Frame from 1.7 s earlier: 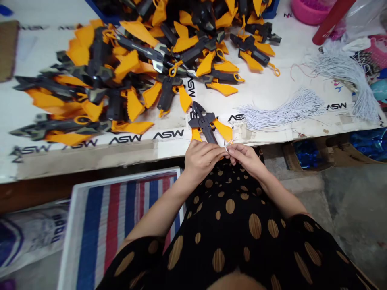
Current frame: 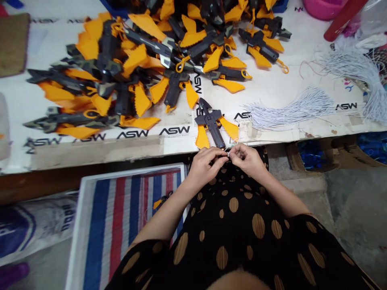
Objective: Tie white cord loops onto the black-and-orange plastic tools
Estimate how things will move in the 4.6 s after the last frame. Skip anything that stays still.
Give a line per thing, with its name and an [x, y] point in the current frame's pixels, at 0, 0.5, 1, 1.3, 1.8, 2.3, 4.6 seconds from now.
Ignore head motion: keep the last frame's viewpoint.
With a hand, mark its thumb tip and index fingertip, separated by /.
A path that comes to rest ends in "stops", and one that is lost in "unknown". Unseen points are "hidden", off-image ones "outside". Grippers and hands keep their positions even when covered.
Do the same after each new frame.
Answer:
black-and-orange plastic toy: [213, 126] [212, 126] [212, 126] [211, 125] [212, 126] [211, 123] [171, 190]
black-and-orange plastic toy: [174, 89] [174, 89] [174, 89] [174, 89] [174, 89] [174, 89] [211, 123]
white cord: [229, 154] [227, 156] [224, 159] [221, 161] [220, 162] [228, 149] hidden
left hand: [226, 156]/[226, 156] [223, 158]/[226, 159] [223, 162]/[221, 163] [219, 163]/[218, 160] [212, 163]/[213, 165] [216, 139]/[209, 123] [219, 152]/[215, 156]
right hand: [229, 156]/[229, 156] [228, 160]/[228, 161] [225, 163]/[228, 164] [224, 162]/[227, 163] [225, 163]/[228, 165] [257, 131]/[257, 128] unknown

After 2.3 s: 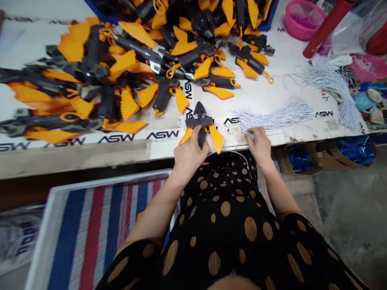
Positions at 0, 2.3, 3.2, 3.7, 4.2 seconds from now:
black-and-orange plastic toy: [200, 127] [156, 197] stops
black-and-orange plastic toy: [163, 93] [199, 128] [201, 126] [204, 126] [205, 127]
left hand: [205, 143]/[198, 128] [208, 157]/[205, 161] [210, 160]/[209, 157] stops

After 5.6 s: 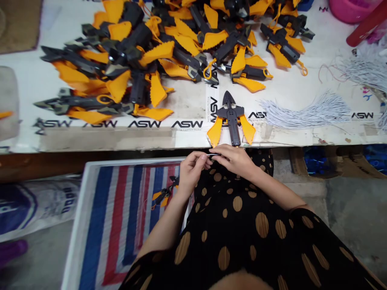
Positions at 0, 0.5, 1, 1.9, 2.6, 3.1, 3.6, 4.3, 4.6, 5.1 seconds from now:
white cord: [213, 155] [216, 147] [216, 146] [216, 146] [225, 147] [217, 147] [202, 147] [218, 152] [220, 152] [223, 153]
left hand: [207, 155]/[208, 158] [212, 147]/[212, 144] [216, 147]/[215, 144] [217, 148]/[215, 145] [216, 147]/[217, 147] [217, 146]/[218, 147] [184, 158]/[185, 160] [216, 156]/[217, 156] [221, 154]/[219, 158] [223, 154]/[221, 156]
right hand: [215, 158]/[209, 153] [220, 142]/[221, 144] [220, 142]/[222, 142] [220, 142]/[222, 143] [228, 141]/[233, 118] [214, 151]/[212, 127] [214, 151]/[209, 133] [216, 155]/[219, 154] [221, 153]/[220, 156] [222, 156]/[224, 157]

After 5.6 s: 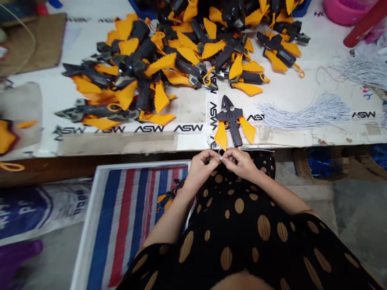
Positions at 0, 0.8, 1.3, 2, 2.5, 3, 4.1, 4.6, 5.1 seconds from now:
black-and-orange plastic toy: [232, 122] [232, 122] [231, 122] [234, 124] [224, 123] stops
white cord: [221, 157] [218, 157] [219, 156] [221, 158] [254, 148] [223, 166] [223, 163] [233, 163] [272, 144]
left hand: [218, 158]/[218, 161] [214, 158]/[215, 158] [217, 159]/[217, 154] [217, 156]/[217, 153] [234, 150]/[236, 143] [242, 146]/[241, 144] [236, 141]/[237, 142] [245, 140]/[244, 140] [243, 130]/[247, 124]
right hand: [222, 160]/[223, 162] [219, 158]/[219, 159] [220, 157]/[222, 160] [249, 152]/[244, 147] [270, 148]/[266, 148] [225, 171]/[221, 170] [250, 154]/[245, 150] [248, 146]/[244, 141] [306, 133]/[302, 138]

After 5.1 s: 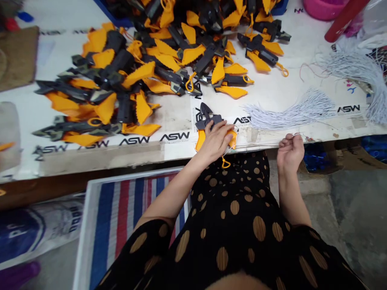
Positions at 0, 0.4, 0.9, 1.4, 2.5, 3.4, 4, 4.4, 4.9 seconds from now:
black-and-orange plastic toy: [211, 128] [211, 129] [212, 131] [211, 130] [210, 129] [211, 131] [212, 131] [205, 137] [144, 203]
white cord: [260, 146] [233, 152] [230, 155] [228, 157] [224, 163] [223, 163] [223, 158] [216, 161] [158, 210]
left hand: [230, 135]/[234, 128] [231, 152]/[231, 153] [229, 159]/[229, 158] [227, 161]/[226, 162] [219, 163]/[221, 166] [220, 164]/[221, 162] [216, 155]/[217, 151] [216, 146]/[209, 129] [156, 206]/[143, 205]
right hand: [291, 133]/[289, 137] [236, 152]/[234, 152] [229, 157]/[228, 157] [227, 159]/[228, 160] [225, 167]/[226, 167] [226, 164]/[228, 165] [233, 161]/[232, 158] [253, 125]/[253, 124] [257, 127]/[254, 123]

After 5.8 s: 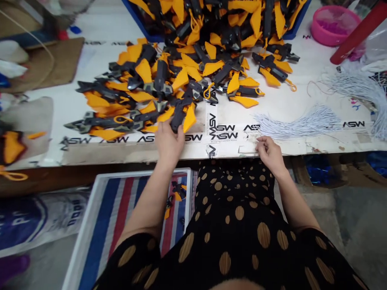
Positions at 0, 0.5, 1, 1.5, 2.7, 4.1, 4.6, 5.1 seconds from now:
black-and-orange plastic toy: [180, 113] [223, 129] stops
white cord: [258, 141] [247, 146] [240, 157] [235, 160] [248, 161] [212, 161] [212, 155] [213, 156]
left hand: [180, 127]/[173, 119] [226, 158]/[220, 144] [237, 158]/[231, 158] [229, 163]/[226, 160] [228, 165]/[228, 161] [200, 164]/[202, 166] [207, 157]/[207, 155] [212, 156]/[211, 153]
right hand: [258, 144]/[256, 141] [251, 148]/[243, 143] [246, 156]/[239, 151] [237, 161]/[232, 160] [231, 161]/[229, 161] [220, 164]/[215, 157] [217, 152]/[217, 153] [215, 153]/[217, 153]

